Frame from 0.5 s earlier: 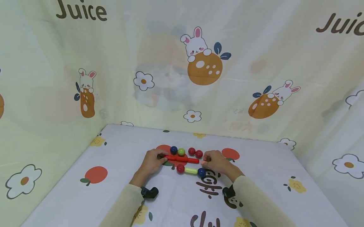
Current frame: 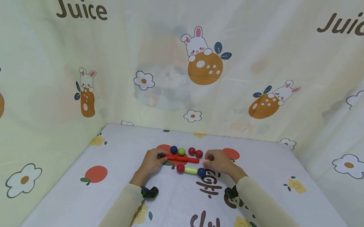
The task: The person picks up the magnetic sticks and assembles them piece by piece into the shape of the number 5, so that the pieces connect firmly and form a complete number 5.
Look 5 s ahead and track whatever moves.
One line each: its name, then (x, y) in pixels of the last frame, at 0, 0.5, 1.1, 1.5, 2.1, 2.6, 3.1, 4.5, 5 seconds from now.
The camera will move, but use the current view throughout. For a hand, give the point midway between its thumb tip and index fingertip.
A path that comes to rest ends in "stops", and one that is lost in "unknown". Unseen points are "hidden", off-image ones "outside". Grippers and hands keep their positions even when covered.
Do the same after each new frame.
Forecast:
pink magnetic stick: (206, 161) (199, 158) (190, 160) (185, 163) (183, 167) (184, 171) (182, 175) (179, 180) (179, 180)
right hand: (209, 161) (202, 159) (195, 160) (190, 163) (188, 166) (189, 169) (187, 173) stops

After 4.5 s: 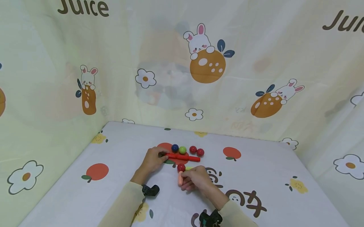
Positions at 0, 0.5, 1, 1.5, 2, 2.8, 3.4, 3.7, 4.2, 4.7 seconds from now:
right hand: (187, 173) (188, 174) (188, 176) (190, 174) (197, 165) (209, 150) (209, 148) (207, 148) stops

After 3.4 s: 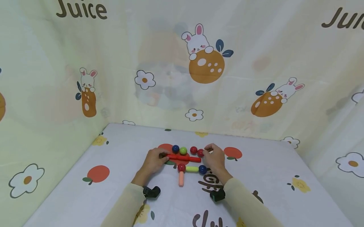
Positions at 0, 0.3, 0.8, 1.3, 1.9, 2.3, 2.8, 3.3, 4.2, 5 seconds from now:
red magnetic ball: (201, 153) (201, 153) (201, 152) (202, 152) (203, 152) (204, 153) (195, 161) (190, 167) (182, 188) (181, 188)
right hand: (210, 149) (207, 149) (205, 151) (207, 149) (208, 148) (209, 150) (199, 157) (194, 163) (186, 185) (185, 185)

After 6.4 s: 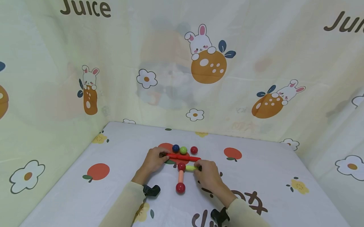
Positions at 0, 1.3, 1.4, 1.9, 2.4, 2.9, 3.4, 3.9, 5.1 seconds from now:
red magnetic stick: (195, 159) (195, 159) (195, 159) (193, 158) (194, 158) (199, 157) (203, 155) (203, 153) (198, 163)
right hand: (199, 166) (201, 155) (201, 154) (198, 156) (199, 158) (204, 157) (207, 155) (208, 152) (203, 162)

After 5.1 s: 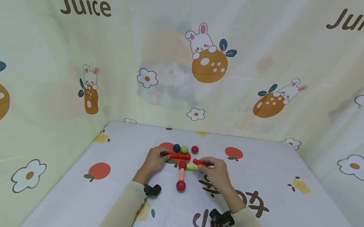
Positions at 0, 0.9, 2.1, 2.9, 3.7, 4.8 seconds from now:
red magnetic stick: (198, 163) (192, 182) (192, 188) stops
right hand: (203, 161) (197, 180) (197, 180) (201, 164) (200, 149) (200, 149)

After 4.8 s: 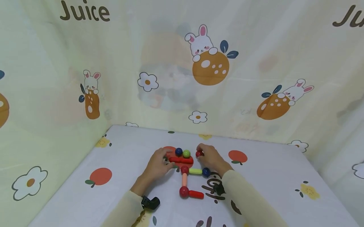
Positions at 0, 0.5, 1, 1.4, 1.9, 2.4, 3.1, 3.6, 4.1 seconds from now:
red magnetic ball: (199, 154) (199, 153) (198, 152) (200, 157) (206, 164) (206, 169) (209, 190) (208, 193) (208, 193)
left hand: (181, 156) (188, 172) (190, 180) unknown
right hand: (202, 153) (202, 151) (202, 151) (204, 155) (209, 162) (209, 168) (211, 188) (210, 191) (209, 191)

